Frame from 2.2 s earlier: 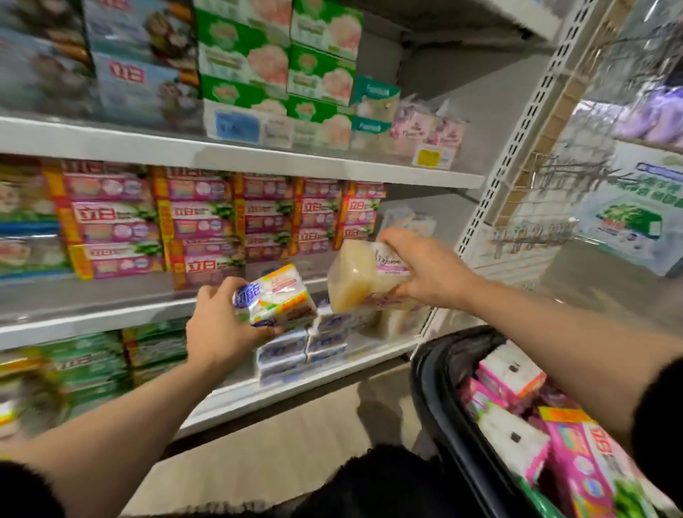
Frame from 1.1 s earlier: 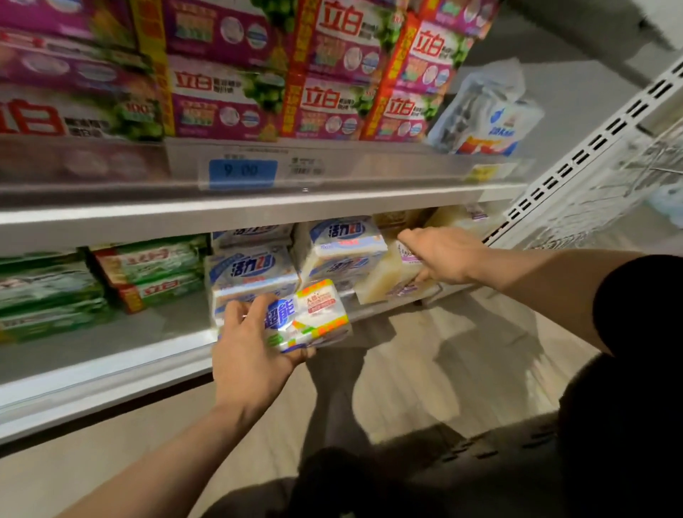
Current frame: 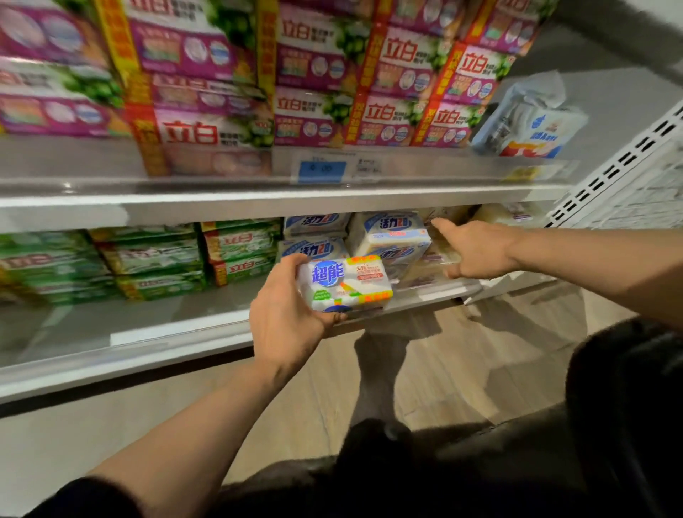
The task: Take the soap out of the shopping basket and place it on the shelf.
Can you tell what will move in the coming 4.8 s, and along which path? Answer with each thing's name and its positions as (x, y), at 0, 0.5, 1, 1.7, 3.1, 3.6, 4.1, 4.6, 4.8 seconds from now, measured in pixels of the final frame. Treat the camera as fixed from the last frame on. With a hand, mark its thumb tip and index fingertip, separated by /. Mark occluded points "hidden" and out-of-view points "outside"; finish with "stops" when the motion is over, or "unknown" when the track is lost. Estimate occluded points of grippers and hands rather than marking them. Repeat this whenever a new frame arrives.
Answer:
white soap pack with blue logo: (347, 283) (104, 290) outside outside hidden hidden hidden hidden hidden
left hand: (350, 313)/(308, 260) (102, 330)/(49, 264) outside outside unknown
right hand: (438, 272)/(432, 219) (231, 326)/(214, 273) (43, 370)/(47, 325) (50, 397)/(58, 354) unknown

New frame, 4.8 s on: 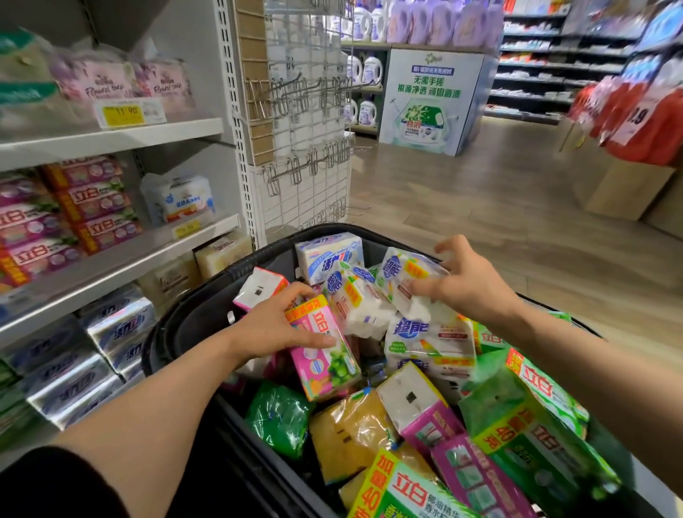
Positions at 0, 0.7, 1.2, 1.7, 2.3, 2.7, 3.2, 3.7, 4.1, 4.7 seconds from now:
pink soap pack: (322, 347) (285, 312) outside outside outside outside outside outside stops
white soap pack with blue logo: (414, 280) (393, 298) (119, 285) outside outside outside outside outside hidden outside
left hand: (333, 342)/(320, 303) (273, 295)/(269, 291) outside outside outside outside outside outside unknown
right hand: (404, 284)/(431, 250) (396, 345)/(409, 264) (166, 323)/(162, 246) outside outside outside outside outside unknown

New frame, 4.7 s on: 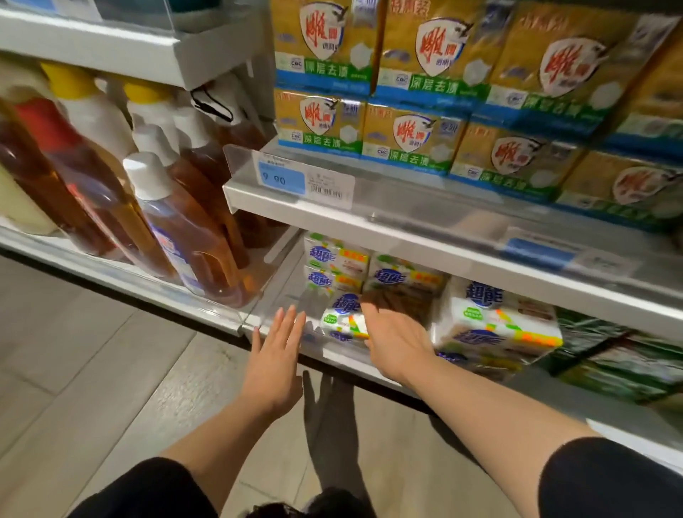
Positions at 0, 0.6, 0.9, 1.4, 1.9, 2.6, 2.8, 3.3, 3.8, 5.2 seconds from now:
white soap pack with blue logo: (352, 318) (373, 334) stops
white soap pack with blue logo: hidden hidden hidden hidden hidden hidden hidden hidden outside (363, 330)
pink soap pack: hidden hidden hidden hidden hidden hidden hidden hidden (560, 362) (243, 297)
left hand: (297, 365)/(298, 304) (309, 365)/(315, 301) (584, 390)/(630, 298) unknown
right hand: (376, 335)/(364, 304) (422, 392)/(376, 341) outside unknown

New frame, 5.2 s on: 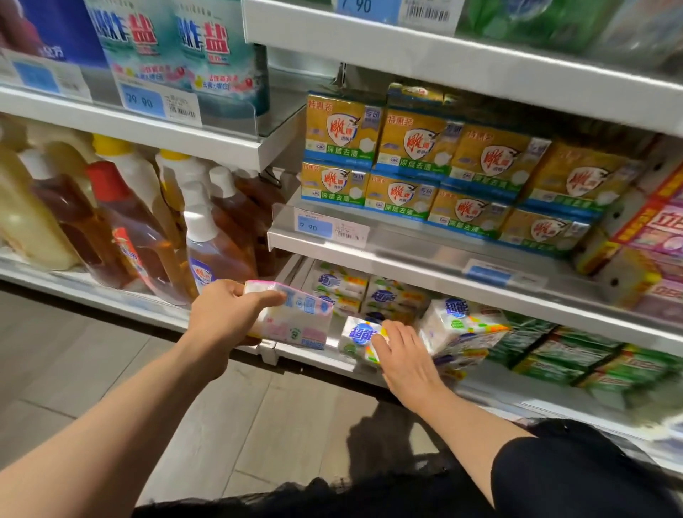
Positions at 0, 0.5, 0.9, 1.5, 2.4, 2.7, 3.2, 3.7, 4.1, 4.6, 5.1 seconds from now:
white soap pack with blue logo: (368, 340) (376, 327) (379, 321) (375, 322) stops
pink soap pack: (290, 314) (283, 313) (317, 281) (679, 323) outside outside outside outside (682, 257) stops
left hand: (284, 292)/(270, 305) (269, 296)/(259, 298) (302, 299)/(293, 257) (654, 362)/(666, 284) (649, 343)/(659, 295) (622, 345)/(644, 296) (613, 331)/(619, 285) (608, 324)/(614, 261) (607, 323)/(608, 250) outside/(682, 308) unknown
right hand: (396, 384)/(383, 345) (406, 370)/(397, 338) (410, 358)/(396, 320) outside outside outside outside outside outside outside unknown

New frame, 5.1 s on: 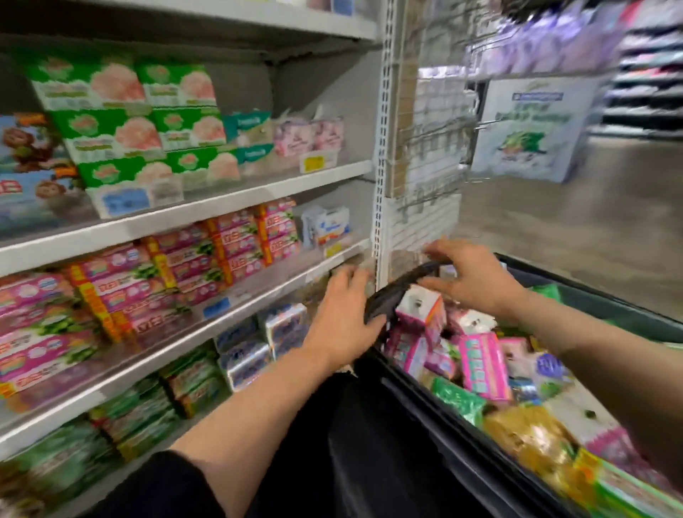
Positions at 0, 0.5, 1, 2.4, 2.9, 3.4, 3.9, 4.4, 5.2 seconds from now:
white soap pack with blue logo: (553, 368) (553, 368) (560, 362) (154, 352) outside outside outside outside outside
pink soap pack: (422, 311) (422, 311) (430, 322) outside outside outside outside outside outside
left hand: (383, 315)/(371, 275) (429, 334)/(444, 285) (428, 333)/(446, 293) outside unknown
right hand: (417, 284)/(424, 260) (556, 360)/(564, 322) (592, 391)/(577, 325) (176, 380)/(169, 308) outside outside outside outside outside

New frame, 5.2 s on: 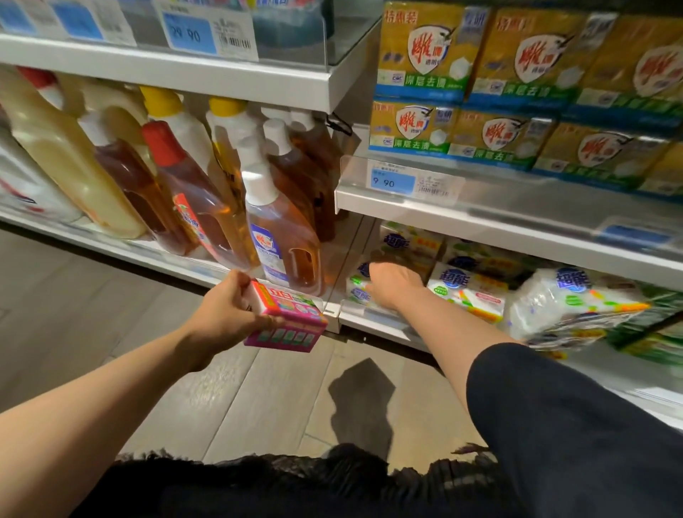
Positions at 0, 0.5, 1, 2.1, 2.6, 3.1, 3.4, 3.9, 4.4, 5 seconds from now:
white soap pack with blue logo: (374, 286) (382, 291) (395, 286) (395, 286) (395, 286) (395, 286) (395, 286) hidden hidden hidden
pink soap pack: (284, 315) (297, 307) (434, 256) outside outside outside outside outside hidden hidden
left hand: (282, 316)/(264, 283) (289, 306)/(271, 268) (398, 301)/(394, 203) outside outside outside outside unknown
right hand: (375, 285)/(375, 282) (395, 298)/(388, 290) (559, 262)/(544, 201) outside outside outside outside unknown

